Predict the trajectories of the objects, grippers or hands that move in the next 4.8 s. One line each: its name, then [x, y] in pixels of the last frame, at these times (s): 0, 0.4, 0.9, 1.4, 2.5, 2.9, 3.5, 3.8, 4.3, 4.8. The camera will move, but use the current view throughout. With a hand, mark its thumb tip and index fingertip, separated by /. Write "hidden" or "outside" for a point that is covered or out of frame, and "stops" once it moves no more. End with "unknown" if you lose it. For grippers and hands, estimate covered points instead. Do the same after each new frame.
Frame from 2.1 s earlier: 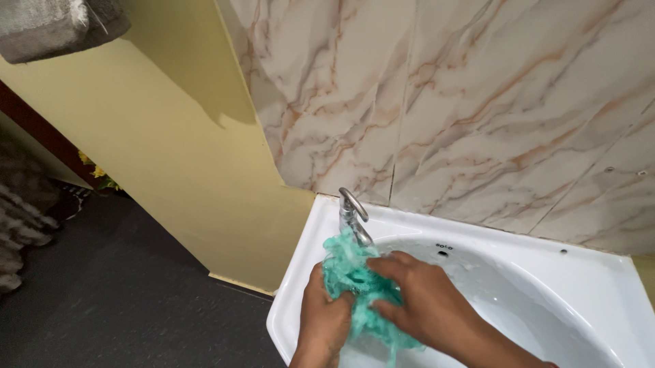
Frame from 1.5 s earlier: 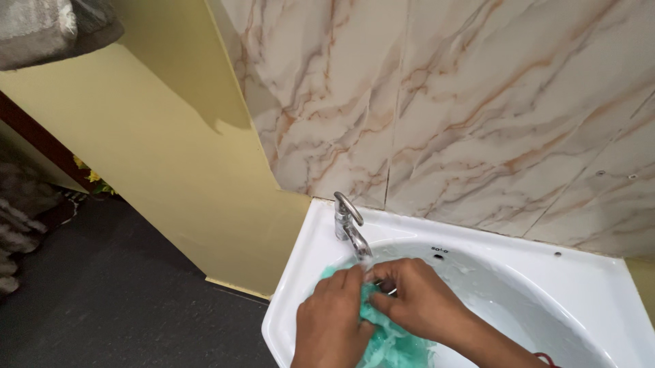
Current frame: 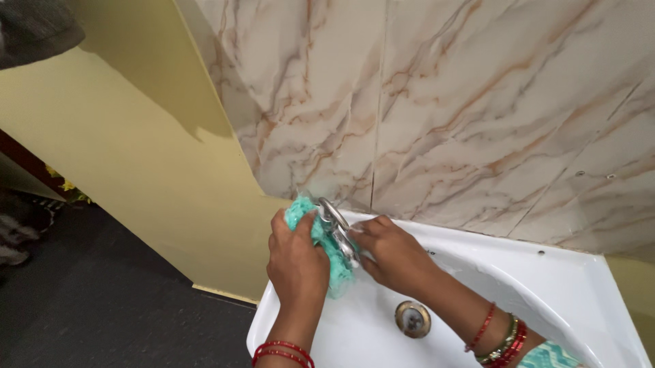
turquoise mesh scrubber: [319, 243] [319, 253] [320, 259] [316, 242] [318, 248] [316, 256] [317, 248] [317, 250] [319, 251] [322, 256]
left hand: [312, 248]/[312, 212] [334, 276]/[319, 236] [307, 262]/[308, 221] [299, 245]/[311, 220] [306, 253]/[312, 233] [312, 260]/[313, 237] [313, 250]/[315, 223] [314, 256]/[315, 227] [315, 250]/[314, 222] [319, 267]/[316, 230]
right hand: [363, 260]/[350, 234] [366, 276]/[350, 235] [367, 271]/[348, 239] [365, 272]/[348, 236] [365, 267]/[348, 238] [364, 269]/[347, 239] [356, 268]/[348, 235] stops

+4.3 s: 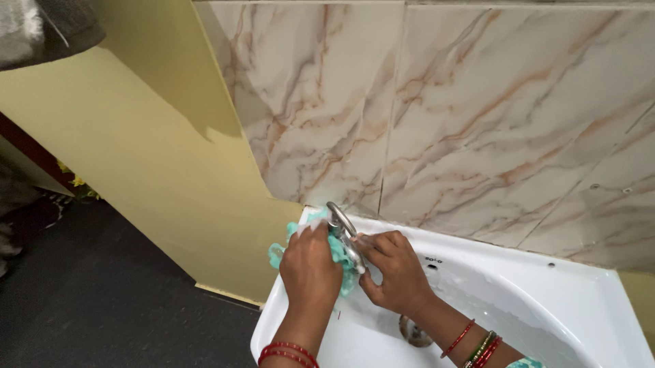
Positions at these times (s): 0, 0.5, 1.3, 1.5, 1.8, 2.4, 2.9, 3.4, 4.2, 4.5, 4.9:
turquoise mesh scrubber: [327, 254] [331, 258] [331, 255] [329, 252] [336, 265] [332, 256] [335, 280] [337, 282] [387, 307] [387, 277] [371, 256]
left hand: [323, 253]/[323, 224] [327, 270]/[325, 233] [328, 269]/[325, 231] [327, 262]/[324, 227] [329, 275]/[328, 235] [323, 264]/[325, 229] [325, 295]/[328, 255] [337, 302]/[333, 258] [374, 291]/[374, 270] [343, 289]/[328, 266] [334, 277]/[320, 232]
right hand: [365, 274]/[355, 238] [367, 273]/[355, 240] [370, 273]/[354, 240] [370, 272]/[357, 239] [371, 274]/[356, 239] [371, 272]/[357, 239] [374, 281]/[354, 240] [373, 273]/[355, 239] [389, 314]/[375, 267] [407, 270]/[398, 242] [397, 273]/[363, 242]

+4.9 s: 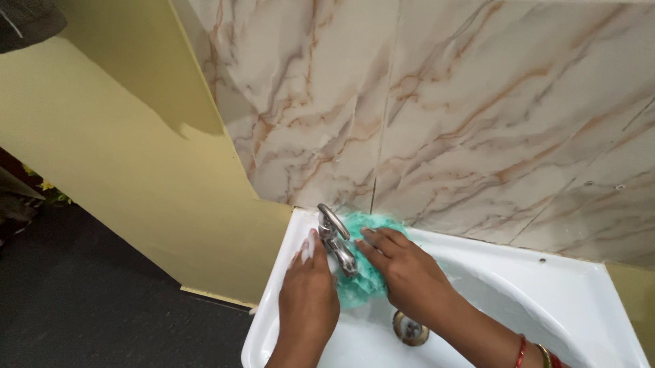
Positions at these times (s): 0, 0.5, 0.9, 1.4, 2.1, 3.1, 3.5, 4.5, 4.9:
turquoise mesh scrubber: [366, 256] [371, 259] [373, 263] [371, 262] [374, 265] [369, 277] stops
left hand: [329, 278]/[313, 232] [330, 272]/[313, 231] [333, 275]/[312, 228] [332, 272]/[315, 227] [328, 267]/[317, 228] [321, 266]/[315, 229] [326, 274]/[315, 230] [318, 273]/[314, 233] [317, 271]/[318, 245]
right hand: [394, 273]/[358, 241] [389, 263]/[345, 232] [388, 273]/[347, 244] [379, 263]/[356, 250] [381, 264]/[356, 247] [380, 275]/[351, 251] [379, 272]/[351, 247] [379, 275]/[353, 254] [375, 278]/[353, 255]

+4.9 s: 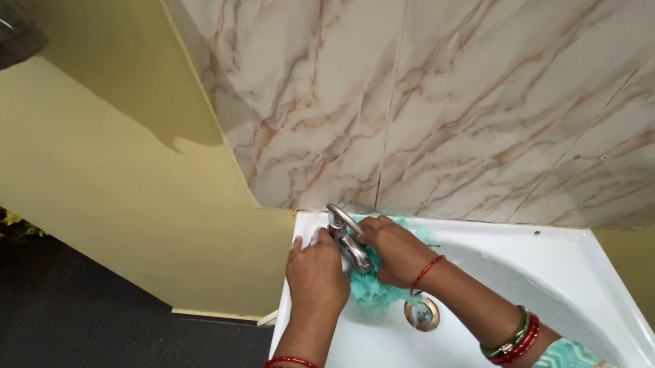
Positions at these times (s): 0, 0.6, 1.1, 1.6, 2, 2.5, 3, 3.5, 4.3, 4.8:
left hand: [328, 267]/[327, 240] [331, 263]/[326, 238] [333, 261]/[328, 238] [329, 262]/[326, 241] [340, 265]/[328, 232] [343, 268]/[326, 227] [344, 272]/[326, 230] [345, 270]/[323, 224] stops

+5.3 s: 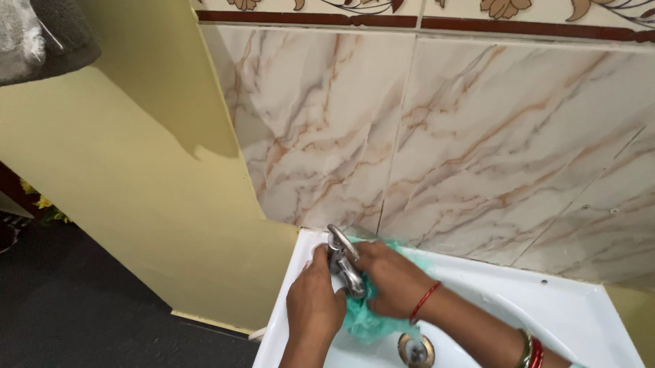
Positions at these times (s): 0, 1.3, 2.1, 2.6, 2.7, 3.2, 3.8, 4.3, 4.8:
turquoise mesh scrubber: [374, 300] [376, 300] [372, 303] [360, 294] [359, 293] [367, 305] [369, 310] [364, 302] [368, 310]
left hand: [340, 295]/[325, 249] [342, 297]/[324, 249] [329, 300]/[323, 243] [334, 303]/[325, 239] [334, 300]/[324, 244] [327, 303]/[323, 244] [325, 304]/[324, 248] [334, 301]/[323, 245] [323, 303]/[324, 247]
right hand: [369, 296]/[346, 270] [372, 301]/[353, 267] [375, 293]/[366, 269] [355, 276]/[356, 248] [350, 289]/[351, 257] [362, 283]/[359, 267] [362, 296]/[359, 265] [351, 286]/[358, 257] [360, 302]/[353, 266]

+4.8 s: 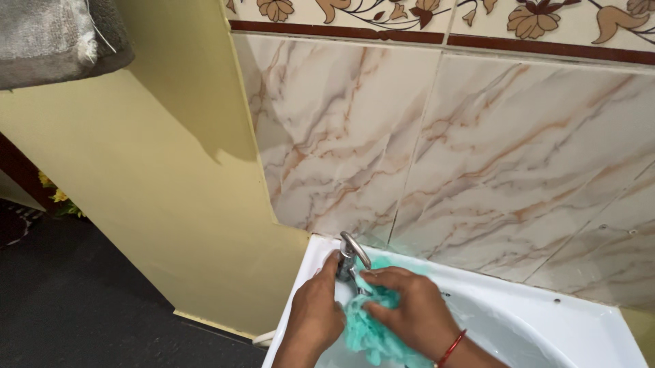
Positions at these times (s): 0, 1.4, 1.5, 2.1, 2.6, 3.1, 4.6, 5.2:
turquoise mesh scrubber: [375, 317] [368, 318] [368, 321] [368, 322] [368, 319] [365, 326] [370, 323] [372, 331]
right hand: [367, 309]/[361, 273] [364, 313]/[353, 290] [366, 311]/[356, 293] [363, 310]/[356, 294] [360, 307]/[351, 290] [360, 306]/[358, 272] [369, 290]/[363, 268] [374, 301]/[367, 290]

